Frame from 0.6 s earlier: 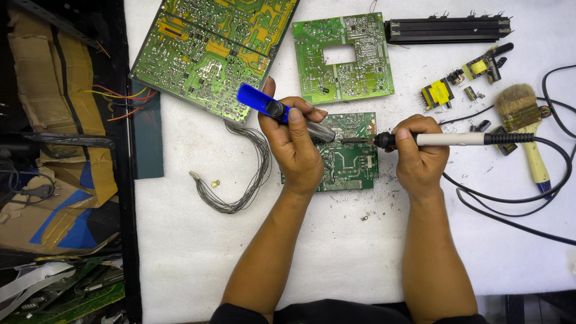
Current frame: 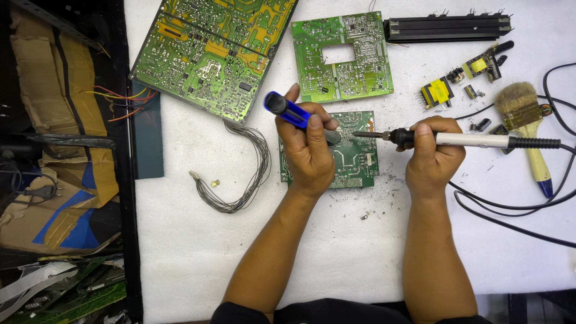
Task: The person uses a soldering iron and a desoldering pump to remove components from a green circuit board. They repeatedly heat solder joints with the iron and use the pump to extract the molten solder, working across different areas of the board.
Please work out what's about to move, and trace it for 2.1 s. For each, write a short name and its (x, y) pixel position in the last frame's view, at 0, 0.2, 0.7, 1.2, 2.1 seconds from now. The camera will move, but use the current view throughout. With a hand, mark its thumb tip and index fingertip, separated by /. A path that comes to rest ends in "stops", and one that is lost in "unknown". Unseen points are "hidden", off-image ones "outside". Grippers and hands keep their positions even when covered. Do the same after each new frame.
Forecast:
blue and silver desoldering pump: (302, 119) (301, 120) (219, 133) (212, 122) (237, 109)
soldering iron with white handle: (445, 139) (449, 137) (409, 137) (404, 136) (426, 131)
left hand: (311, 118)/(297, 90) (310, 118)/(301, 92) (174, 124)/(206, 91) (180, 121)/(187, 87) (245, 102)/(227, 79)
right hand: (422, 125)/(415, 134) (434, 120)/(422, 128) (390, 126)/(386, 126) (383, 130)/(387, 127) (409, 122)/(409, 125)

